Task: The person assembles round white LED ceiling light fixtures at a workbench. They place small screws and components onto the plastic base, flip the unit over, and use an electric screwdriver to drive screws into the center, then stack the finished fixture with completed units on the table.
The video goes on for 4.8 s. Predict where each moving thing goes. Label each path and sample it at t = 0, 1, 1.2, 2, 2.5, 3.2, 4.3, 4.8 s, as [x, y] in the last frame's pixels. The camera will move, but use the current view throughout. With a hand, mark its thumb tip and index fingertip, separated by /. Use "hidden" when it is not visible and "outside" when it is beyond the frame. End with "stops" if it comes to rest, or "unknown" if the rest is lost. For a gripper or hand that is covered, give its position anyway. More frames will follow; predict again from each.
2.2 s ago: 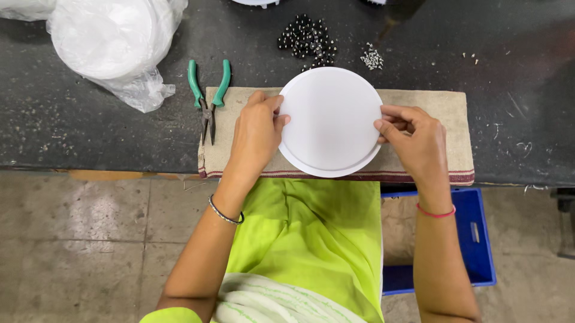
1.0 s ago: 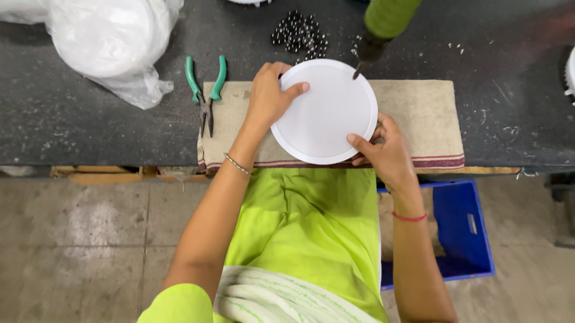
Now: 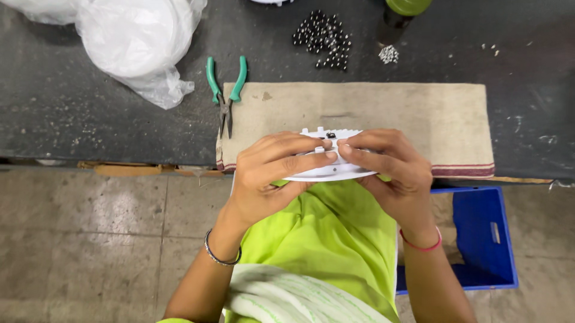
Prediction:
round white LED fixture with diffuser: [329, 156] [325, 161] [324, 161] [321, 165] [320, 169] [320, 168] [300, 102] [310, 116]
left hand: [310, 178]/[327, 156] [315, 182]/[324, 170] [312, 184]/[323, 170] [306, 189]/[316, 176] [311, 199]/[318, 184] [310, 195]/[319, 182] [283, 95]/[272, 71] [293, 119]/[286, 97]
right hand: [346, 174]/[346, 147] [343, 180]/[340, 158] [344, 181]/[338, 159] [337, 185]/[332, 167] [339, 190]/[332, 175] [340, 188]/[333, 172] [317, 140]/[373, 89] [345, 138]/[376, 94]

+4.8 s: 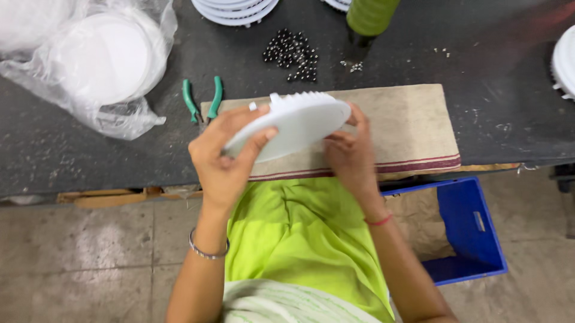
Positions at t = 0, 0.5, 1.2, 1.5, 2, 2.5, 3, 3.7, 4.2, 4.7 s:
round white LED fixture with diffuser: [287, 127] [327, 154] [322, 162] stops
small silver screw: hidden [359, 71] [349, 145] [332, 163] [334, 163] [334, 158] hidden hidden hidden hidden
left hand: [270, 130]/[261, 111] [304, 171]/[330, 152] [309, 174]/[305, 134] [313, 173]/[308, 130] [315, 174]/[309, 129] [314, 173]/[318, 146] [319, 173]/[312, 147] [316, 173]/[307, 147] [319, 172]/[304, 142] [321, 169]/[304, 138]
right hand: [324, 144]/[348, 101] [364, 69]/[369, 63] [359, 150]/[355, 141] [342, 167]/[334, 157] [344, 167]/[334, 157] [347, 162]/[335, 154] [351, 173]/[324, 166] [357, 162]/[335, 158] [355, 166]/[337, 160] [355, 169]/[332, 164]

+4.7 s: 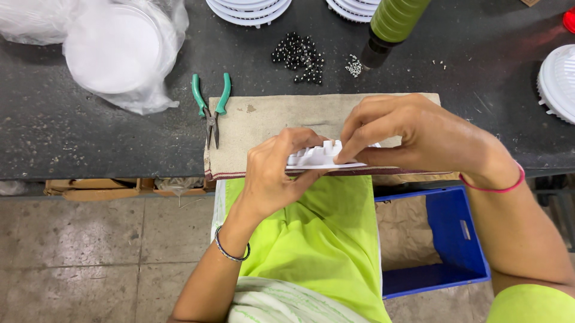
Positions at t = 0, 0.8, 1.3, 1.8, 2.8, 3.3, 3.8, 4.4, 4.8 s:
round white LED fixture with diffuser: [325, 157] [324, 147] [334, 146] [332, 142] [334, 144] [336, 144] [336, 144] [338, 135] [328, 154]
green electric screwdriver: [394, 22] [394, 22] [394, 22] outside [457, 95] [467, 93] [480, 90] [521, 24] [462, 34]
left hand: [324, 167]/[311, 136] [325, 160]/[314, 136] [323, 160]/[332, 138] [324, 156]/[330, 133] [325, 158]/[338, 134] [329, 157]/[342, 134] [328, 158]/[342, 134] [337, 147]/[330, 95] [315, 168]/[326, 134]
right hand: [358, 167]/[338, 161] [354, 152]/[334, 144] unknown

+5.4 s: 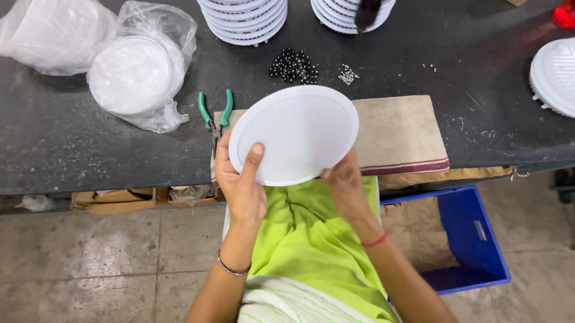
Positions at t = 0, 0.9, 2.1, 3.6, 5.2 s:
round white LED fixture with diffuser: [294, 135] [311, 165] [312, 163] [316, 167] [318, 151]
green electric screwdriver: [367, 13] [367, 13] [367, 13] [367, 13] [401, 23]
small silver screw: hidden hidden hidden [330, 175] [323, 153]
left hand: [260, 149]/[243, 131] [296, 177]/[308, 161] [290, 183]/[302, 162] [301, 187]/[312, 161] [308, 164]/[313, 139]
right hand: [333, 159]/[335, 138] [327, 172]/[325, 146] [376, 82]/[377, 74] [341, 178]/[332, 166] outside

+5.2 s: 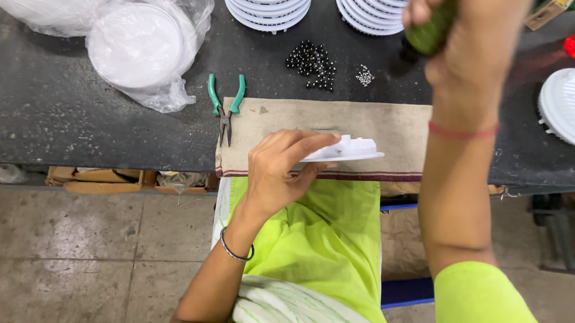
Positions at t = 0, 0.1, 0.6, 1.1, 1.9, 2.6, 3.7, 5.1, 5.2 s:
round white LED fixture with diffuser: [334, 150] [334, 150] [341, 152] [342, 151] [340, 157] [340, 168] [477, 107] [504, 64] [504, 64]
green electric screwdriver: [431, 29] [465, 63] [471, 126] [477, 117] [511, 103] [421, 39] outside stops
small silver screw: [339, 153] [341, 154] [347, 156] [350, 157] [350, 156] hidden hidden hidden hidden
left hand: [320, 163]/[333, 137] [318, 165]/[335, 141] [321, 168]/[341, 145] [327, 168]/[343, 144] [327, 165]/[335, 132] [297, 168]/[291, 145] [326, 223]/[336, 218] outside outside
right hand: outside outside/[491, 20] [494, 82]/[469, 115] [492, 80]/[472, 120] [492, 71]/[485, 106] [410, 23]/[416, 18] [476, 131]/[463, 124] [405, 93]/[404, 90] [405, 93]/[404, 89]

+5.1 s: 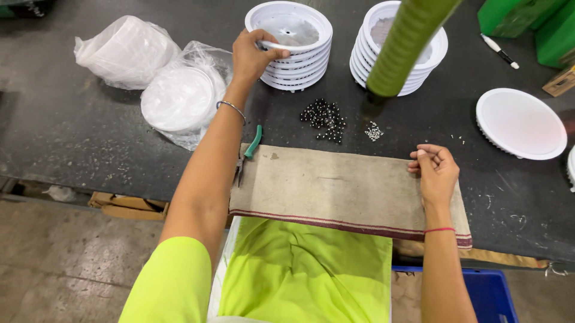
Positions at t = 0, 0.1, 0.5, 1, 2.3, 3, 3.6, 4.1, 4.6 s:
green electric screwdriver: [406, 43] [406, 43] [406, 43] [406, 43] [373, 133] [404, 139] [403, 134] [423, 139] [420, 148]
round white ribbed fixture base: [288, 27] [287, 25] [231, 35] [286, 178] [333, 186] stops
left hand: [298, 46]/[279, 34] [294, 35]/[275, 22] [169, 43]/[199, 49] [229, 183]/[261, 202] [342, 237]/[305, 166] [348, 242]/[304, 168] [349, 242]/[307, 169] [350, 240]/[306, 166] [351, 247]/[309, 170]
right hand: [421, 149]/[419, 146] [421, 149]/[419, 145] [424, 148]/[423, 145] [341, 191]/[338, 168] [371, 98]/[380, 99] [372, 130]/[377, 142] [374, 128]/[374, 146] [397, 127]/[395, 145] [388, 140]/[391, 151]

